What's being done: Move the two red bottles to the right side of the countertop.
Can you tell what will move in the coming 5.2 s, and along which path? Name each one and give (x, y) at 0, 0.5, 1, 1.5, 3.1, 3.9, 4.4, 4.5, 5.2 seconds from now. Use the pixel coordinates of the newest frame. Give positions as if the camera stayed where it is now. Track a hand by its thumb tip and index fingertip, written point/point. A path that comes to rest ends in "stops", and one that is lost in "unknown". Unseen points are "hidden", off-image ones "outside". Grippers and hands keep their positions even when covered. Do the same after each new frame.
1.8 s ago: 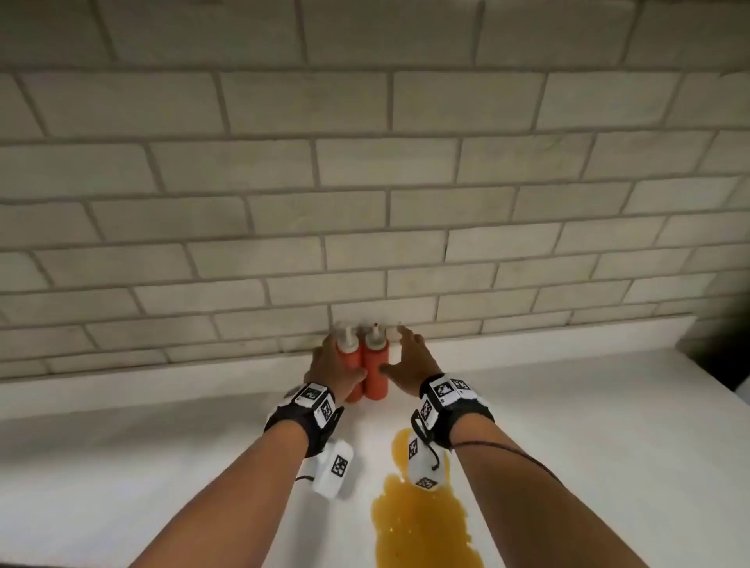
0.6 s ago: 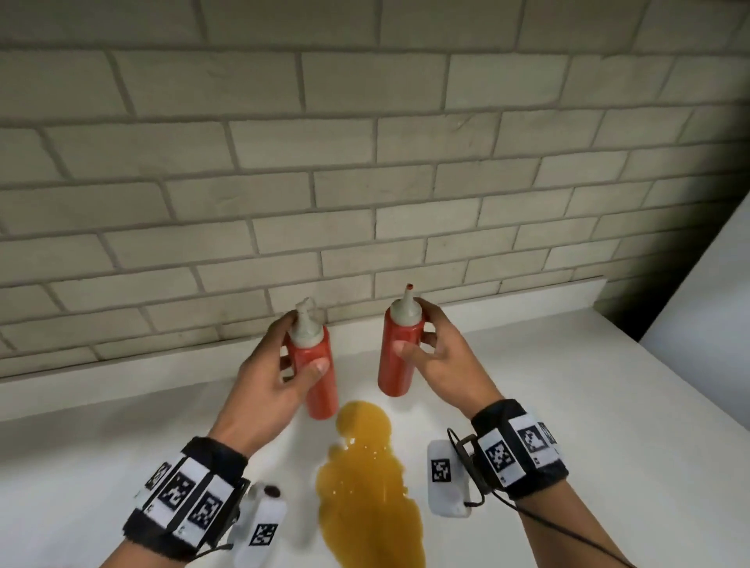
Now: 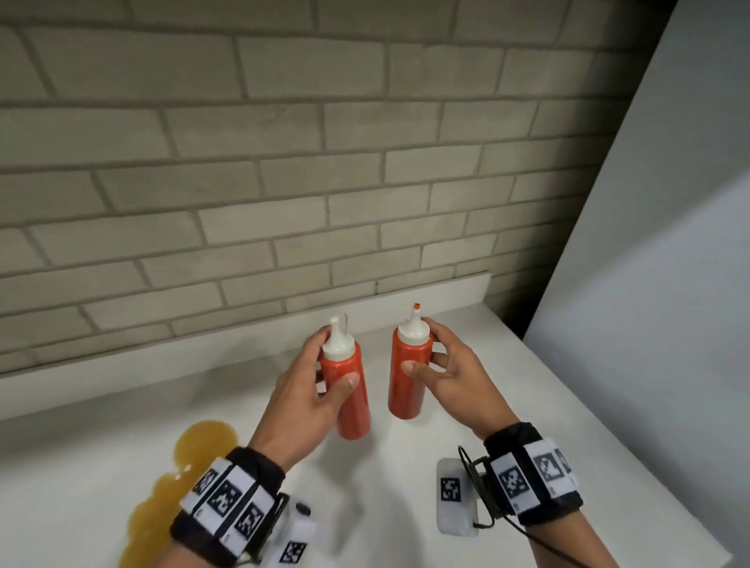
red squeeze bottle: (346, 384) (416, 303) (399, 300) (396, 303) (368, 319) stops
red squeeze bottle: (410, 367) (447, 298) (422, 303) (417, 302) hidden hidden hidden hidden (409, 308)
left hand: (355, 376)/(339, 323) (427, 297)/(412, 273) (409, 299)/(393, 274) (407, 306)/(381, 277) unknown
right hand: (404, 365)/(413, 319) (446, 298)/(445, 270) (419, 302)/(420, 279) (413, 307)/(420, 278) unknown

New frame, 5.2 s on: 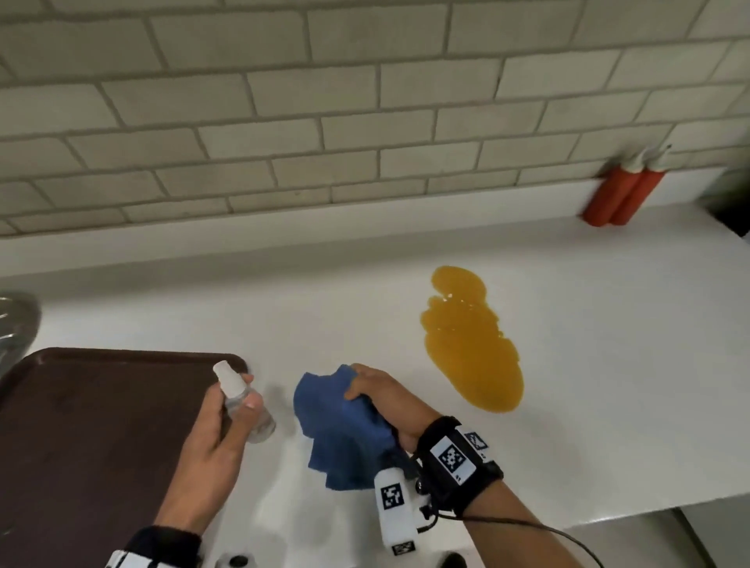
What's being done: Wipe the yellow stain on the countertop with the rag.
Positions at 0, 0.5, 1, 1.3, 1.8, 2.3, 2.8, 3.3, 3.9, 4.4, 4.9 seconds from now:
small clear spray bottle: (243, 401) (389, 416) (393, 396) (374, 383) (396, 340) (419, 314) (417, 318) (406, 313) (397, 312) (384, 319) (373, 317)
blue rag: (345, 427) (427, 437) (436, 433) (431, 438) (486, 445) (568, 418) (535, 333) (495, 285) (466, 303) (432, 296) (427, 302)
left hand: (253, 398)/(257, 377) (404, 412)/(403, 402) (409, 394)/(405, 367) (378, 378)/(393, 338) (411, 334)/(416, 326) (433, 307)/(432, 297) (430, 310)/(428, 295) (416, 306)/(415, 291) (408, 304)/(405, 289) (396, 312)/(395, 295) (385, 310)/(384, 294)
right hand: (345, 393)/(349, 392) (494, 423)/(490, 419) (438, 430)/(431, 414) (407, 451)/(413, 415) (457, 448)/(470, 412) (541, 411)/(547, 376) (515, 329)/(509, 302) (479, 295)/(462, 266) (452, 301)/(439, 284) (404, 300)/(402, 274) (406, 314)/(397, 289)

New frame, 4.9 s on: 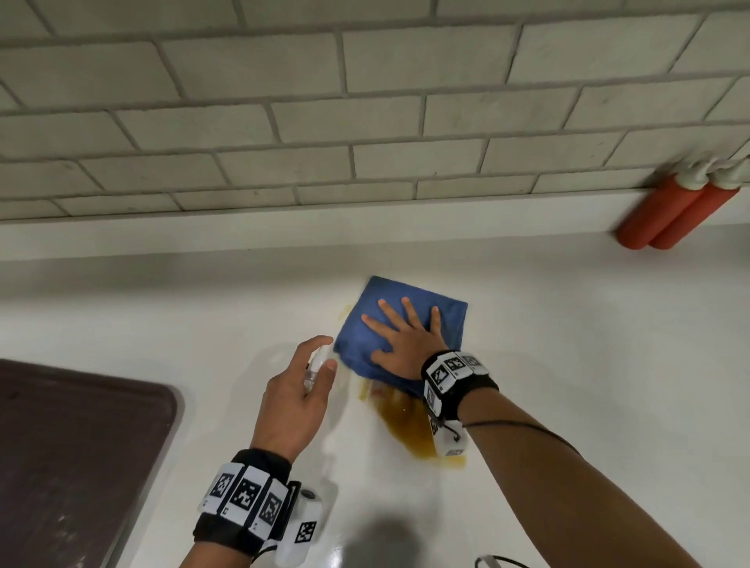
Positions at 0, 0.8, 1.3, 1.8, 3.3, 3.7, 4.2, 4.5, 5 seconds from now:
small clear spray bottle: (316, 367) (304, 362) (311, 377) (306, 394) (267, 382) (266, 396) (261, 425) (329, 445) (357, 452)
blue rag: (401, 333) (381, 326) (470, 343) (489, 407) (433, 392) (416, 376) (411, 434) (438, 453) (446, 456)
left hand: (330, 361)/(331, 339) (319, 358)/(315, 336) (327, 371)/(326, 350) (320, 390)/(319, 367) (284, 377)/(288, 353) (282, 396)/(287, 368) (280, 420)/(283, 392) (345, 441)/(350, 410) (375, 447)/(377, 416)
right hand: (370, 351)/(365, 316) (348, 347)/(341, 318) (435, 359)/(432, 324) (443, 421)/(446, 376) (391, 396)/(408, 358) (371, 376)/(390, 343) (373, 462)/(375, 411) (488, 437)/(506, 401) (516, 445)/(524, 429)

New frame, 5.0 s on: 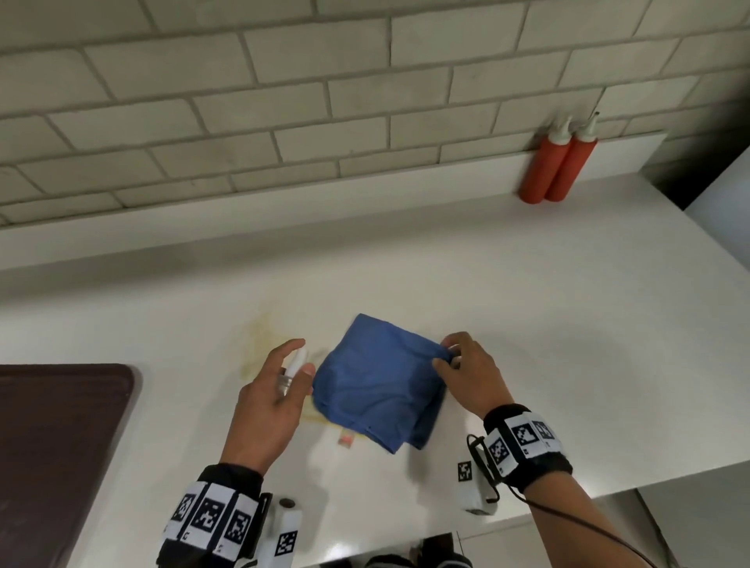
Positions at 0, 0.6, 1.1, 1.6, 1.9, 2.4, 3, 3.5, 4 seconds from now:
small clear spray bottle: (292, 371) (402, 422) (394, 417) (385, 411) (379, 413) (373, 396) (362, 375) (307, 379) (325, 372)
blue rag: (381, 382) (380, 374) (381, 374) (380, 375) (377, 376) (455, 376) (493, 358) (434, 379) (441, 399)
left hand: (307, 366)/(307, 342) (417, 443)/(410, 409) (400, 429)/(399, 407) (398, 425)/(391, 407) (394, 421)/(387, 403) (387, 398)/(393, 364) (375, 373)/(376, 359) (321, 376)/(321, 351) (340, 371)/(344, 349)
right hand: (436, 362)/(442, 349) (435, 403)/(426, 376) (431, 392)/(429, 391) (422, 370)/(429, 378) (437, 370)/(437, 358) (513, 361)/(513, 356) (456, 352)/(460, 347) (429, 397)/(442, 364) (424, 424)/(446, 391)

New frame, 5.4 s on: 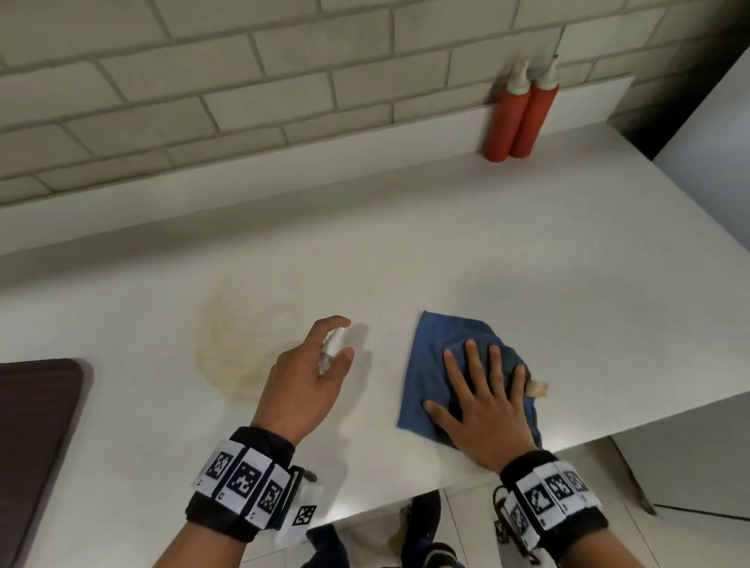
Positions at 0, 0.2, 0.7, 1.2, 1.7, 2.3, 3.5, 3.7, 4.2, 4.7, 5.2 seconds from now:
small clear spray bottle: (332, 350) (265, 357) (144, 354) (88, 359) (60, 364) (71, 338) (238, 273) (265, 264) (137, 327) (52, 362) (105, 334)
blue rag: (466, 379) (423, 405) (299, 401) (244, 343) (223, 362) (241, 355) (405, 405) (443, 381) (357, 263) (202, 352) (315, 305)
left hand: (349, 349)/(349, 324) (283, 357)/(284, 330) (160, 349)/(161, 323) (108, 351)/(107, 324) (82, 355)/(81, 328) (90, 333)/(83, 302) (244, 269)/(252, 259) (271, 260)/(277, 250) (154, 321)/(149, 288) (73, 350)/(64, 316) (124, 327)/(119, 293)
right hand: (428, 404)/(448, 361) (382, 433)/(408, 388) (259, 432)/(291, 371) (206, 372)/(234, 319) (187, 398)/(209, 347) (203, 388)/(221, 334) (373, 427)/(410, 373) (413, 394)/(447, 345) (322, 279)/(347, 245) (166, 388)/(181, 337) (279, 321)/(311, 279)

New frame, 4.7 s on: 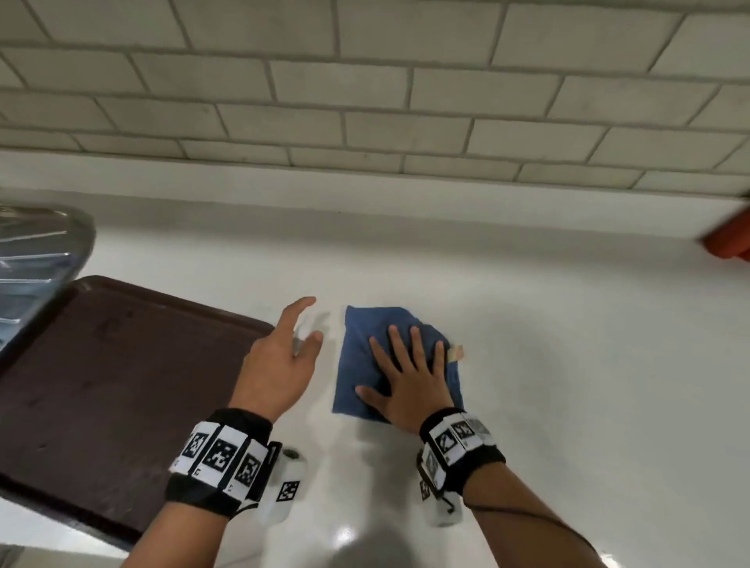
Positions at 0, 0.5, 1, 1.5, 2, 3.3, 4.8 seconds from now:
small clear spray bottle: (300, 336) (353, 327) (364, 325) (418, 353) (351, 455) (382, 460) (342, 388)
blue rag: (395, 363) (515, 356) (460, 347) (621, 515) (457, 445) (520, 472) (407, 413)
left hand: (320, 331)/(318, 296) (371, 327)/(375, 292) (383, 323)/(387, 289) (436, 355)/(437, 324) (370, 450)/(361, 412) (392, 462)/(397, 422) (359, 385)/(361, 351)
right hand: (359, 388)/(374, 339) (477, 360)/(509, 325) (429, 359)/(451, 318) (582, 544)/(606, 482) (426, 485)/(435, 421) (500, 493)/(510, 440) (364, 453)/(370, 409)

